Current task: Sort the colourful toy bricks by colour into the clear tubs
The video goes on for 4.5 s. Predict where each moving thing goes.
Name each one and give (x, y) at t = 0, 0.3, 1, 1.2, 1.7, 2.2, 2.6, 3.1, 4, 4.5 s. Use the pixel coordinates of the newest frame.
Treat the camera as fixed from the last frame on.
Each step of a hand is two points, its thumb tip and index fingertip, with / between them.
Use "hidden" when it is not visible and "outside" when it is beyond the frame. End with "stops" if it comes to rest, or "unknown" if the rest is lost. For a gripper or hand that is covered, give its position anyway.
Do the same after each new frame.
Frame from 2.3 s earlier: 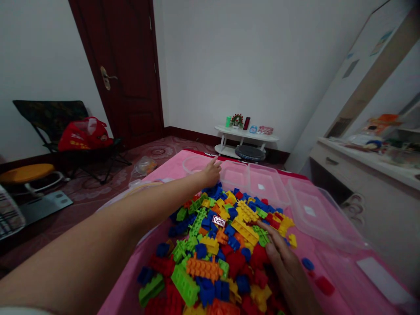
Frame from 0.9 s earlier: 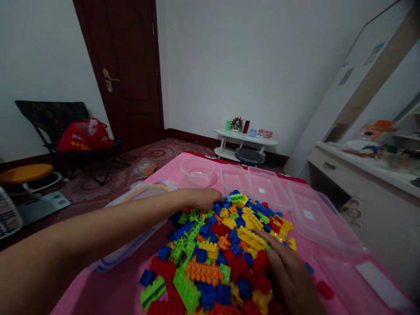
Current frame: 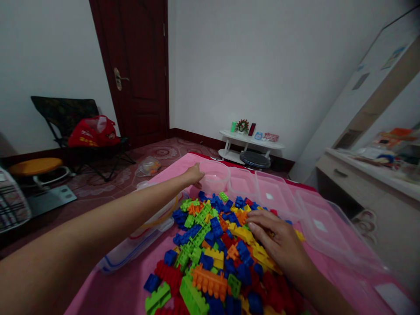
pile of colourful toy bricks: (220, 252) (222, 256) (227, 263) (230, 270) (242, 289) (241, 266) (252, 293) (250, 267) (247, 276) (247, 276)
stack of clear tub lids: (143, 229) (143, 229) (143, 229) (143, 229) (143, 229) (143, 229) (143, 229) (139, 222) (120, 236) (125, 224)
left hand: (201, 173)/(198, 163) (200, 177)/(199, 166) (268, 251)/(262, 216) (263, 251)/(260, 221) outside (237, 277)/(257, 253) (216, 272)/(230, 246) (145, 216)/(146, 194) (119, 275)/(132, 241) (126, 251)/(141, 227)
right hand: (251, 224)/(243, 225) (269, 231)/(262, 233) (267, 232)/(268, 221) (270, 237)/(268, 223) outside/(269, 313) (263, 257)/(259, 235) outside (224, 309)/(212, 285) (224, 309)/(211, 295) (224, 310)/(210, 294)

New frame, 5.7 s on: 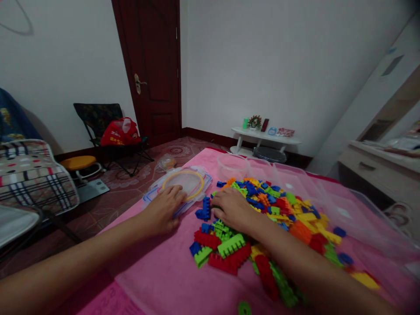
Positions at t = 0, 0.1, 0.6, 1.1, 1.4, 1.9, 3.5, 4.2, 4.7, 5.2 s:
pile of colourful toy bricks: (269, 226) (275, 233) (272, 245) (281, 246) stops
handful of blue bricks: hidden hidden hidden (224, 195) (293, 196) (304, 229) (302, 215) (260, 147) hidden hidden
left hand: (177, 214)/(188, 198) (178, 216)/(191, 197) (205, 207)/(209, 192) (220, 199)/(230, 189) (279, 207)/(289, 181) (264, 221)/(270, 224) unknown
right hand: (213, 209)/(213, 208) (216, 218)/(214, 220) (281, 209)/(272, 207) (255, 230)/(246, 222) (282, 199)/(272, 196) (285, 231)/(291, 230) (278, 211)/(279, 185) (306, 205)/(299, 194) (297, 206)/(290, 199) (307, 204)/(299, 197)

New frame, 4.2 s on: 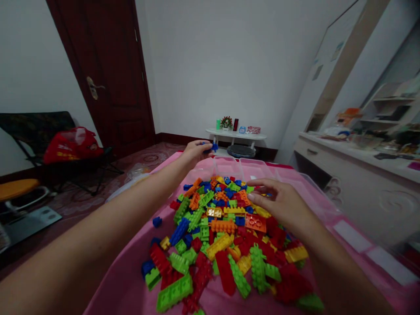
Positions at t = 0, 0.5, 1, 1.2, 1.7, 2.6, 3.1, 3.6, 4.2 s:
handful of blue bricks: (211, 146) hidden hidden hidden (198, 178) stops
handful of red bricks: hidden hidden hidden hidden hidden (271, 228) (256, 232) (250, 212) (245, 201)
left hand: (212, 148)/(211, 145) (210, 178)/(211, 180) (208, 180)/(210, 180) (217, 178)/(219, 169) (235, 206)/(243, 204) (246, 256)/(259, 246) (240, 237)/(247, 235) (247, 199)/(242, 207) (251, 189)/(241, 202)
right hand: (248, 195)/(245, 185) (245, 197)/(241, 192) (253, 193)/(249, 188) (261, 204)/(257, 199) (258, 217)/(258, 205) (281, 234)/(275, 227) (271, 242)/(264, 234) (251, 207)/(251, 208) (241, 205)/(240, 194)

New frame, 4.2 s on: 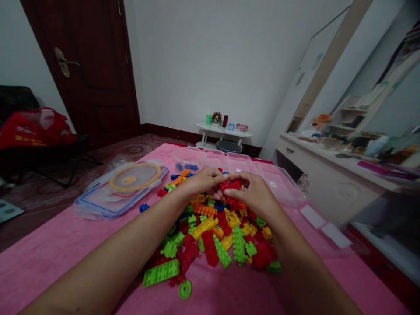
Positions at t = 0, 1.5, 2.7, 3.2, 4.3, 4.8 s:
handful of red bricks: (231, 186) (229, 189) (229, 188) (231, 183) (301, 191) (295, 196)
left hand: (237, 175)/(228, 187) (237, 180)/(231, 185) (236, 179)/(231, 185) (231, 174)/(229, 180) (229, 177)/(226, 182) (227, 179)/(227, 183)
right hand: (227, 189)/(227, 181) (226, 192)/(222, 187) (226, 191)/(223, 186) (229, 186)/(227, 178) (301, 189)/(301, 186) (295, 194)/(294, 194)

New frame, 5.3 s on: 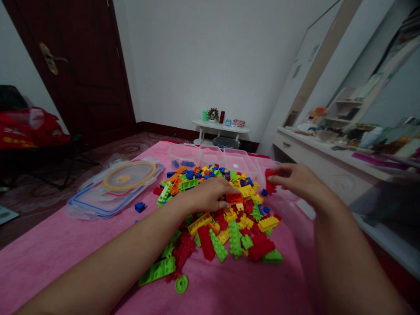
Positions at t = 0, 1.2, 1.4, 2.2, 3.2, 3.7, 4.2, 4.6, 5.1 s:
handful of red bricks: hidden (216, 148) (209, 158) stops
handful of orange bricks: hidden hidden hidden (219, 176) (253, 178) (308, 175) (299, 208) stops
long yellow brick: hidden hidden hidden hidden hidden hidden hidden (240, 189) (232, 178)
left hand: (229, 204)/(240, 194) (196, 199)/(196, 197) (195, 186)/(198, 186) (202, 185)/(206, 186) (193, 187)/(200, 183) (200, 186)/(201, 184) (202, 186)/(204, 182) (209, 192)/(214, 189) (218, 184)/(222, 180)

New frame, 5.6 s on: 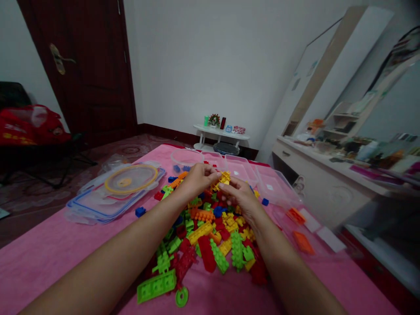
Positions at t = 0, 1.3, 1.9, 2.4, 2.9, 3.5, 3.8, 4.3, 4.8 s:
pile of colourful toy bricks: (210, 225) (210, 225) (210, 225) (210, 225) (210, 225) (210, 225) (210, 225) (215, 217) (214, 210)
long yellow brick: (224, 179) (245, 168) stops
handful of green bricks: hidden hidden hidden (231, 189) (234, 228) (269, 187) (262, 184) stops
left hand: (223, 175)/(220, 180) (217, 174)/(220, 173) (214, 175)/(216, 174) (213, 187)/(218, 180) (210, 173)/(214, 172) (209, 154)/(210, 155) (190, 138)/(193, 138) (179, 129)/(183, 128) (150, 121)/(153, 116)
right hand: (219, 184)/(218, 180) (257, 191)/(257, 191) (244, 181)/(242, 177) (230, 194)/(227, 189) (230, 244)/(237, 230) (259, 176)/(266, 168) (138, 296)/(145, 238) (148, 249)/(147, 247) (148, 245)/(151, 225)

